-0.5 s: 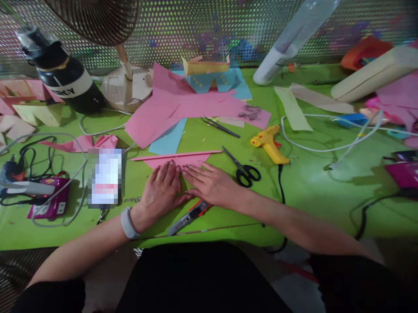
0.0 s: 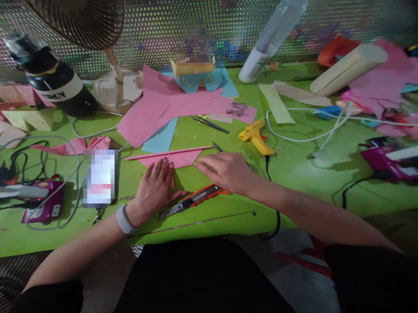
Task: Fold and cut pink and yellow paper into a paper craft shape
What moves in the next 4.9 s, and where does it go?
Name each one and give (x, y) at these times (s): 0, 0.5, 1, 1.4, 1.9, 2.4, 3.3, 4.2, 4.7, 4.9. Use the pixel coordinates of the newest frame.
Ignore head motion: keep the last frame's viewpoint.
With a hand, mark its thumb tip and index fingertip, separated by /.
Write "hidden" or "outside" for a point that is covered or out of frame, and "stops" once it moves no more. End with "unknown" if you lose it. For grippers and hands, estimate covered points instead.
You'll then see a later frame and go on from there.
left hand: (186, 192)/(173, 164) (186, 192)/(173, 163) (186, 193)/(172, 163) (178, 167)/(167, 177) (180, 169)/(170, 176) (156, 156)/(152, 157) (156, 156)/(162, 152) (161, 173)/(164, 165) (163, 169)/(164, 170) (162, 169)/(162, 174)
right hand: (194, 166)/(195, 166) (176, 169)/(187, 174) (184, 167)/(199, 169) (181, 167)/(193, 171) (181, 168)/(194, 170) (183, 163)/(193, 168) (176, 167)/(174, 160) (177, 177)/(176, 178) (169, 166)/(169, 166) (169, 167)/(169, 166)

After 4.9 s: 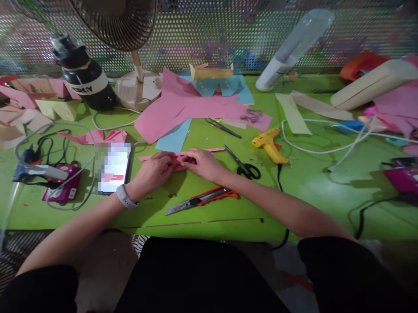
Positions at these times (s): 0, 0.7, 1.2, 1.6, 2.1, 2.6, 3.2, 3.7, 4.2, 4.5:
left hand: (174, 165)/(173, 170) (182, 184)/(183, 167) (184, 187)/(183, 167) (184, 189)/(183, 168) (181, 191)/(183, 168) (181, 191)/(185, 166) (181, 191)/(184, 166) stops
right hand: (180, 163)/(180, 163) (184, 161)/(183, 163) (185, 159)/(179, 157) (188, 160)/(182, 159) (197, 170)/(187, 166) stops

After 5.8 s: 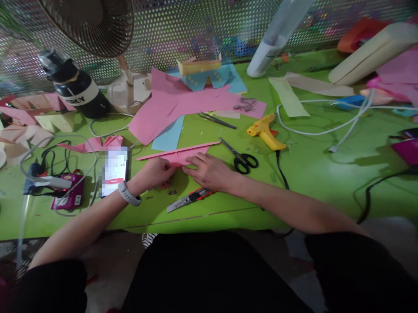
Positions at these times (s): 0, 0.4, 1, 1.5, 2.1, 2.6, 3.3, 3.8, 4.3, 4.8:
folded pink paper with rolled edge: (179, 157) (179, 157) (176, 159) (174, 159) (175, 160) (177, 158) (173, 160) (179, 158) (179, 142) (179, 144)
left hand: (179, 168)/(170, 178) (183, 167)/(169, 179) (170, 171)/(159, 182) (170, 171)/(159, 182) (172, 170)/(160, 182) (182, 170)/(168, 178) (165, 174)/(151, 185) (163, 157)/(162, 160) (164, 150)/(159, 165) (181, 144)/(177, 144)
right hand: (192, 172)/(183, 168) (193, 172)/(182, 168) (186, 165)/(190, 166) (177, 170)/(187, 172) (183, 170)/(190, 172) (181, 168)/(188, 172) (181, 169)/(190, 172) (195, 145)/(195, 143) (199, 140)/(198, 142) (195, 146)/(196, 146)

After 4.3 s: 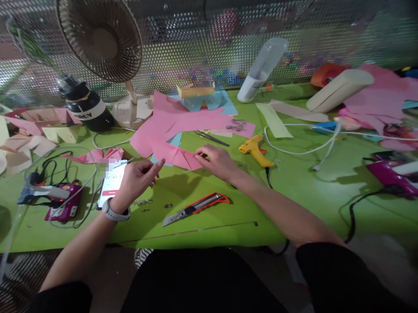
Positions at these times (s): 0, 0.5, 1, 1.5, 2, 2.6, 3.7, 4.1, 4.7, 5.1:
folded pink paper with rolled edge: (178, 156) (178, 159) (185, 169) (183, 169) (180, 171) (180, 170) (180, 170) (180, 169) (184, 165) (183, 169)
left hand: (164, 164)/(158, 178) (179, 159)/(176, 159) (183, 166)/(183, 167) (182, 166)/(182, 167) (181, 167)/(179, 167) (181, 168)/(180, 167) (180, 167)/(179, 164) (181, 167)/(180, 164) (193, 183)/(190, 198) (184, 183)/(190, 175)
right hand: (196, 155)/(195, 157) (193, 161)/(194, 161) (187, 164)/(190, 165) (189, 165)/(187, 168) (186, 169)/(185, 164) (188, 167)/(185, 168) (188, 167)/(185, 168) (189, 166)/(185, 166) (195, 158)/(191, 159) (193, 161)/(189, 161)

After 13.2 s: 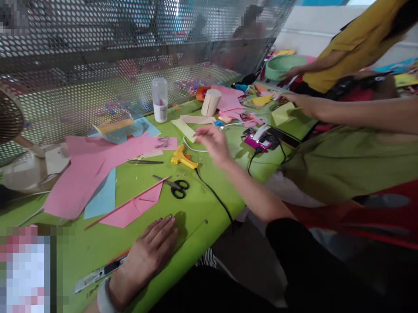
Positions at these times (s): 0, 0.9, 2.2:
large scissors with red and yellow handles: (283, 73) (283, 73) (226, 181)
left hand: (169, 241)/(177, 233) (169, 241)/(178, 233) (172, 249)/(177, 239)
right hand: (197, 135)/(197, 132) (162, 189)/(156, 189) (235, 182)/(224, 178)

